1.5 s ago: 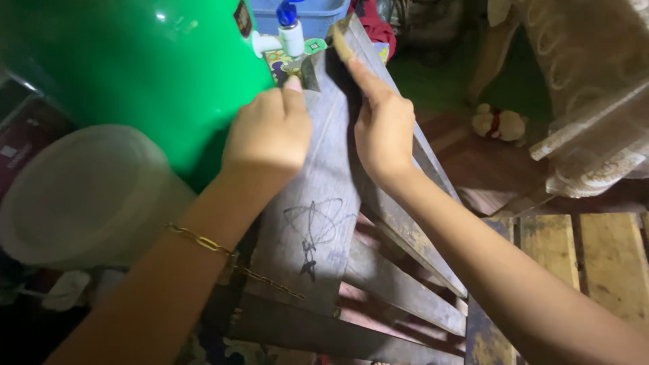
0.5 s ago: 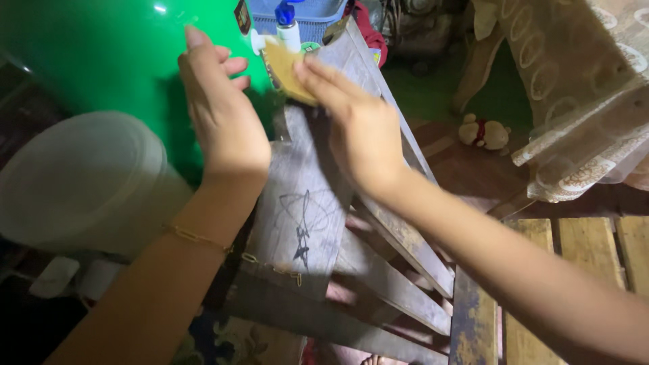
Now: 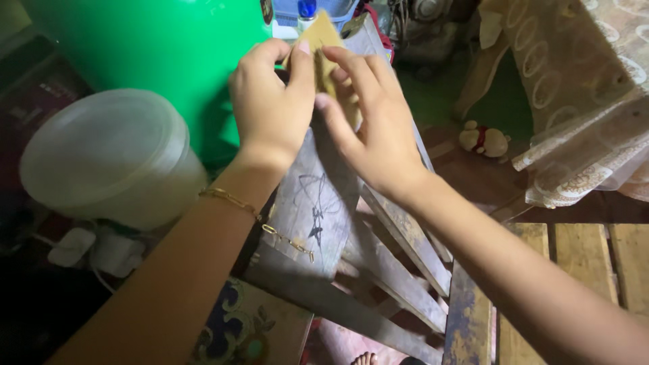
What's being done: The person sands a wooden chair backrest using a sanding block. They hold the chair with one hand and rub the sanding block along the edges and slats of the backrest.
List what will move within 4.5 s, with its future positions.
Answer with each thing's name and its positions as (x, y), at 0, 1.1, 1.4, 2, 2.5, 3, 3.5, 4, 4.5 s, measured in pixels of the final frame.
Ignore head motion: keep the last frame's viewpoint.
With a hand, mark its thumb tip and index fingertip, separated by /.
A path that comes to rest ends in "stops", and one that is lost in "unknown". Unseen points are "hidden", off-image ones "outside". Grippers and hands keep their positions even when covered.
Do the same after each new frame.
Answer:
yellow and black sanding block: (324, 49) (348, 110) (305, 167) (281, 169) (271, 156) (284, 130) (306, 118) (305, 124) (316, 129)
slatted wooden chair: (380, 233) (407, 263) (403, 225) (399, 221) (406, 223) (410, 222) (402, 228) (406, 226) (408, 232)
left hand: (301, 53)/(294, 72) (283, 96)/(331, 90) (254, 84)/(292, 90) (246, 91)/(300, 100) (245, 81)/(289, 90) (244, 89)/(289, 92) (256, 86)/(321, 97) (251, 88)/(311, 98) (252, 80)/(317, 97)
right hand: (326, 106)/(329, 51) (344, 143)/(340, 113) (305, 216)/(295, 182) (316, 208)/(297, 167) (305, 204)/(286, 164) (305, 177)/(294, 138) (319, 157)/(311, 124) (323, 168)/(310, 136) (338, 165)/(327, 127)

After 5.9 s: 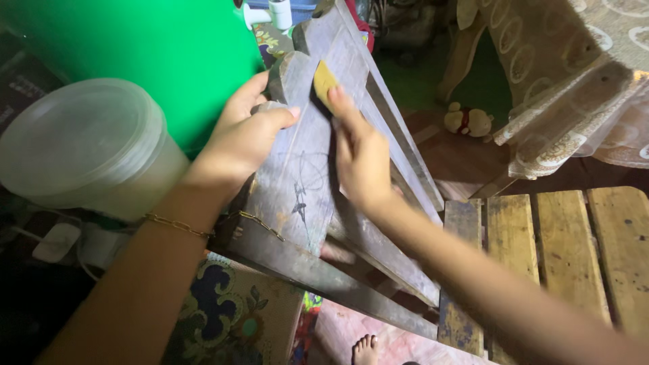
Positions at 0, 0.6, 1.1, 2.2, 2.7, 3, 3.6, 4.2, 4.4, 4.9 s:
yellow and black sanding block: (324, 84) (322, 76) (384, 174) (407, 193) (373, 177) (369, 172) (396, 191) (404, 191) (340, 143) (352, 160)
slatted wooden chair: (401, 193) (406, 186) (434, 223) (405, 182) (433, 198) (443, 204) (395, 175) (401, 179) (417, 192) (424, 197)
left hand: (291, 112)/(289, 81) (292, 92)/(291, 81) (308, 79)/(268, 86) (318, 89)/(273, 85) (315, 92)/(280, 91) (310, 94)/(276, 89) (317, 92)/(276, 92) (311, 98)/(270, 99) (313, 95)/(271, 94) (313, 96)/(271, 101)
right hand: (339, 117)/(331, 88) (341, 106)/(332, 73) (388, 206)/(388, 170) (403, 219)/(410, 191) (390, 221)/(380, 174) (387, 216)/(385, 177) (399, 215)/(403, 191) (412, 209)/(410, 197) (362, 196)/(356, 165) (370, 210)/(370, 177)

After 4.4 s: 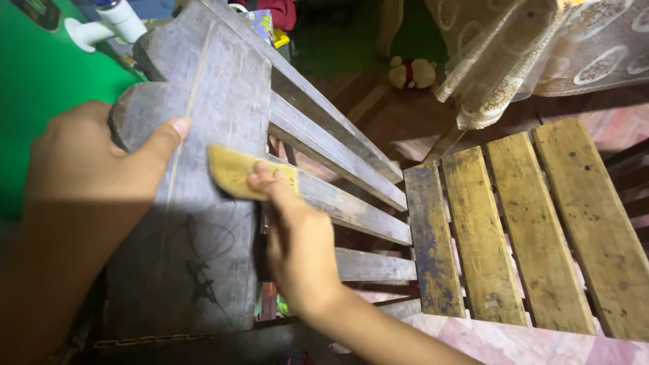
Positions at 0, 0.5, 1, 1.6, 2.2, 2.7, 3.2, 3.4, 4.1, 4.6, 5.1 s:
yellow and black sanding block: (241, 172) (271, 180) (279, 173) (266, 170) (293, 185) (255, 161) (258, 168) (342, 192) (321, 163) (318, 167) (308, 158)
slatted wooden chair: (345, 208) (354, 212) (361, 214) (347, 210) (357, 209) (353, 208) (351, 207) (313, 190) (294, 189) (292, 187) (282, 183)
left hand: (181, 128)/(127, 137) (182, 129)/(129, 147) (181, 129)/(131, 147) (182, 129)/(134, 137) (184, 131)/(146, 128) (190, 130)/(139, 139) (182, 129)/(143, 127) (189, 128)/(135, 139) (172, 117)/(136, 145) (165, 109)/(139, 146) (164, 111)/(136, 149)
right hand: (286, 226)/(266, 196) (307, 230)/(296, 194) (317, 223)/(303, 186) (297, 223)/(280, 187) (326, 233)/(306, 194) (298, 214)/(272, 169) (304, 223)/(284, 181) (354, 208)/(342, 200) (313, 187)/(318, 181) (319, 192)/(319, 157) (308, 192)/(309, 156)

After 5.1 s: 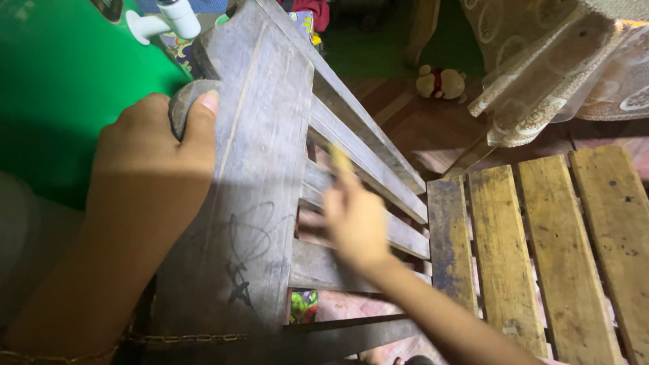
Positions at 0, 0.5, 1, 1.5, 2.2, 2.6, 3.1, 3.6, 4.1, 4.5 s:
yellow and black sanding block: (339, 162) (311, 144) (263, 121) (245, 69) (241, 49) (292, 63) (316, 74) (277, 60) (318, 87) (199, 94)
slatted wooden chair: (316, 188) (379, 223) (364, 216) (356, 175) (334, 174) (329, 206) (321, 199) (329, 203) (351, 212) (364, 206)
left hand: (208, 102)/(175, 139) (209, 103)/(180, 136) (209, 104)/(181, 132) (216, 101)/(189, 128) (190, 111)/(174, 83) (188, 104)/(178, 86) (189, 109)/(180, 81) (192, 110)/(183, 92) (181, 99)/(175, 135) (175, 125)/(165, 93)
right hand: (336, 197)/(339, 160) (310, 175)/(307, 167) (270, 163)/(265, 160) (262, 122)/(261, 95) (247, 86)/(248, 50) (291, 86)/(298, 102) (310, 94)/(320, 79) (276, 89)/(283, 96) (312, 105)/(312, 125) (196, 141)/(214, 155)

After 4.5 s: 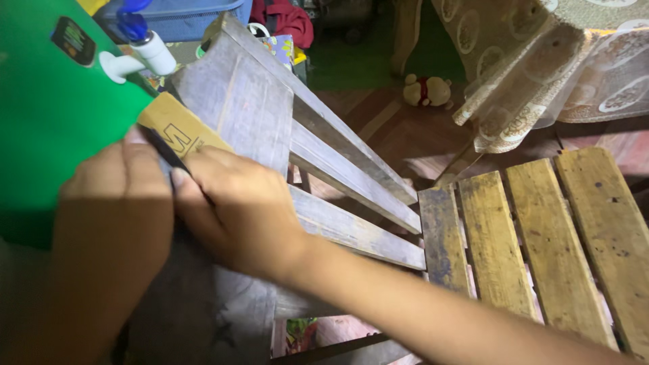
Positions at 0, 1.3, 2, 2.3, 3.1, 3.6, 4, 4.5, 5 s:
yellow and black sanding block: (178, 134) (182, 50) (163, 62) outside (179, 29) (208, 20) (183, 40) (191, 13) (189, 2)
slatted wooden chair: (350, 228) (326, 235) (314, 242) (319, 227) (322, 224) (325, 233) (322, 229) (327, 237) (324, 230)
left hand: (157, 164)/(145, 135) (135, 132)/(87, 87) (148, 136)/(84, 90) (136, 139)/(85, 87) (135, 137)/(95, 89) (137, 133)/(98, 96) (137, 138)/(113, 103) (144, 140)/(119, 107) (147, 142)/(123, 106)
right hand: (178, 180)/(197, 190) (205, 91)/(191, 34) (175, 99)/(186, 102) (194, 4)/(197, 2) (165, 52)/(183, 63) (190, 24)/(200, 36) (177, 66)/(197, 81) (184, 26)/(200, 37) (179, 17)/(194, 43)

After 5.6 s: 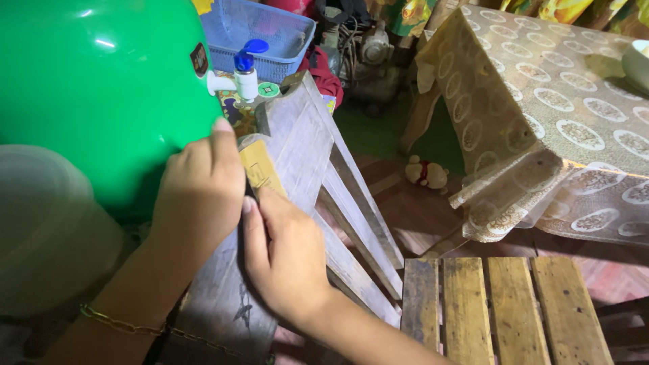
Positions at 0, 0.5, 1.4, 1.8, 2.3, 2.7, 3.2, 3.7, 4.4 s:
yellow and black sanding block: (259, 170) (295, 88) (295, 104) (253, 204) (277, 151) (298, 208) (318, 196) (362, 146) (332, 159)
slatted wooden chair: (345, 259) (332, 260) (334, 258) (336, 268) (319, 301) outside outside outside outside
left hand: (228, 157)/(223, 123) (240, 153)/(247, 134) (249, 168)/(234, 132) (235, 160)/(224, 129) (221, 244)/(216, 205) (282, 240)/(256, 221) (269, 154)/(318, 166) (282, 145)/(343, 145) (237, 280)/(308, 249)
right hand: (251, 204)/(258, 213) (290, 97)/(291, 75) (291, 120)/(301, 108) (259, 262)/(257, 205) (279, 176)/(285, 137) (302, 255)/(303, 200) (325, 229)/(325, 177) (365, 181)/(367, 124) (329, 194)/(328, 129)

